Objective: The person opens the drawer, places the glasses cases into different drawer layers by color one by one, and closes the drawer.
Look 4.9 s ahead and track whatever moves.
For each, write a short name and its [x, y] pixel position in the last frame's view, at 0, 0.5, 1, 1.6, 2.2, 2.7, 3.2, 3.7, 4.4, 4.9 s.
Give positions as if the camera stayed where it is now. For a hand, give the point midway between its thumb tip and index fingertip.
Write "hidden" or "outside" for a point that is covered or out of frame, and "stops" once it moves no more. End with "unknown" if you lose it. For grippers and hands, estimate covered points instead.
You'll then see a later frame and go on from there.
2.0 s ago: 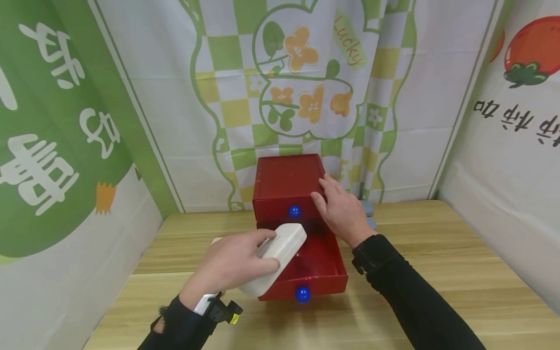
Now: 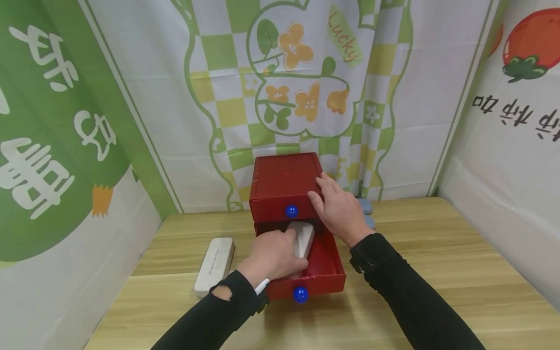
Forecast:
white glasses case: [297, 249] [298, 249] [301, 250] [313, 249] [317, 249] stops
left hand: [293, 249] [294, 253] [294, 251] [300, 252] [302, 257] [304, 257] [303, 257] [292, 249] [240, 239] [217, 258]

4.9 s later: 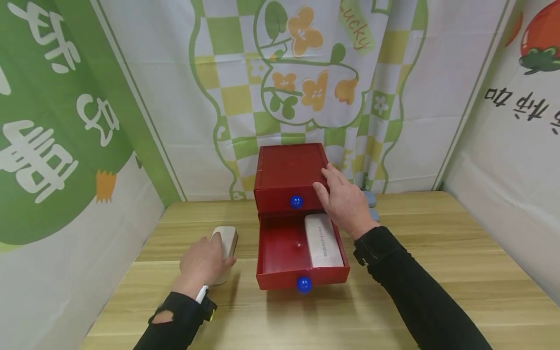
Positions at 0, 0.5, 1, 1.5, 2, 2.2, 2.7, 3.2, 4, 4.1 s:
white glasses case: [220, 255] [220, 254] [220, 254] [220, 254] [221, 256] [221, 256] [223, 258] [227, 252] [229, 248] [231, 248]
left hand: [220, 248] [218, 252] [218, 253] [218, 254] [217, 254] [217, 254] [219, 255] [222, 244] [225, 238] [227, 239]

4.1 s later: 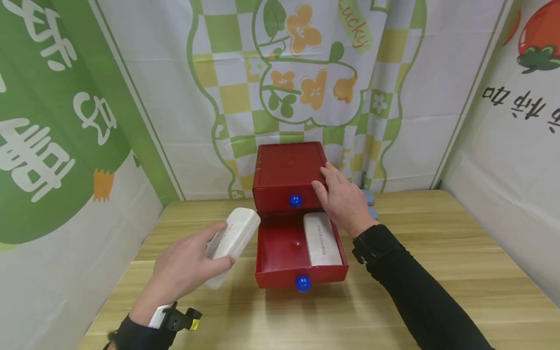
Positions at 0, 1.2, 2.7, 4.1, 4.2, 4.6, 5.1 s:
white glasses case: [229, 247] [270, 245] [286, 240] [289, 240] stops
left hand: [225, 238] [265, 236] [282, 245] [286, 248] stops

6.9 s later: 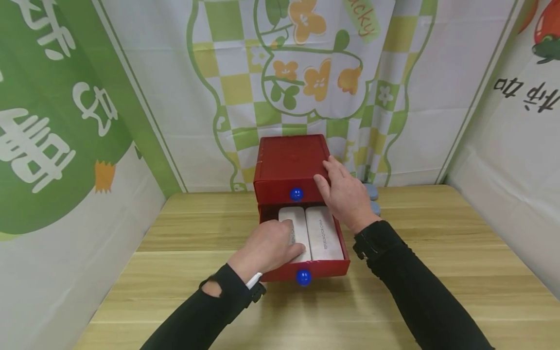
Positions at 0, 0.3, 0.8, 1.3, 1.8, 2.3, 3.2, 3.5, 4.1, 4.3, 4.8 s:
red drawer with blue knob: [303, 258] [303, 258] [303, 258] [303, 258] [302, 258] [302, 257] [298, 247] [297, 239] [296, 232] [296, 229] [297, 223]
left hand: [289, 240] [291, 236] [300, 236] [309, 263] [308, 274] [306, 278] [300, 262] [298, 253] [297, 245] [296, 241] [296, 235]

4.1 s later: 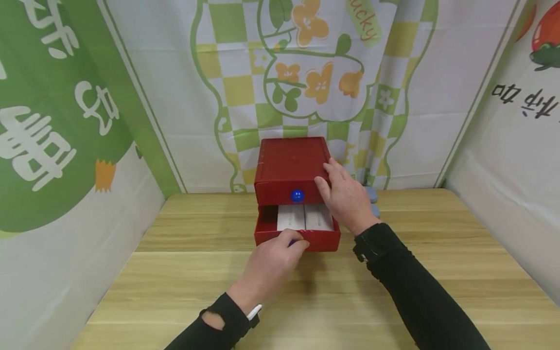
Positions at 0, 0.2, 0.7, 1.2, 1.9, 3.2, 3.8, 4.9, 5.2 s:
red drawer with blue knob: [297, 233] [297, 230] [298, 225] [296, 219] stops
left hand: [297, 246] [296, 243] [296, 236] [296, 233] [294, 230] [294, 232] [295, 232] [293, 239] [293, 241]

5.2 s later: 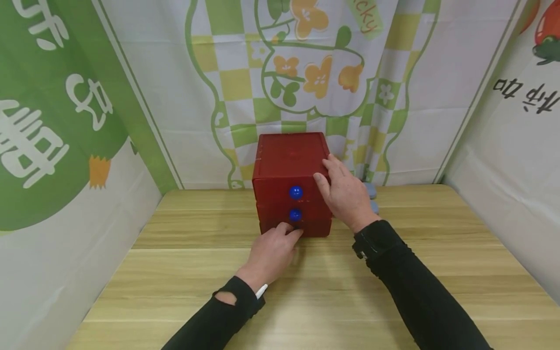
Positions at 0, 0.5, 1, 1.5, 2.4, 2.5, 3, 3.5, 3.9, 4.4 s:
left hand: [291, 238] [291, 240] [291, 240] [292, 239] [293, 243] [294, 244] [294, 248] [294, 252] [294, 254] [293, 257]

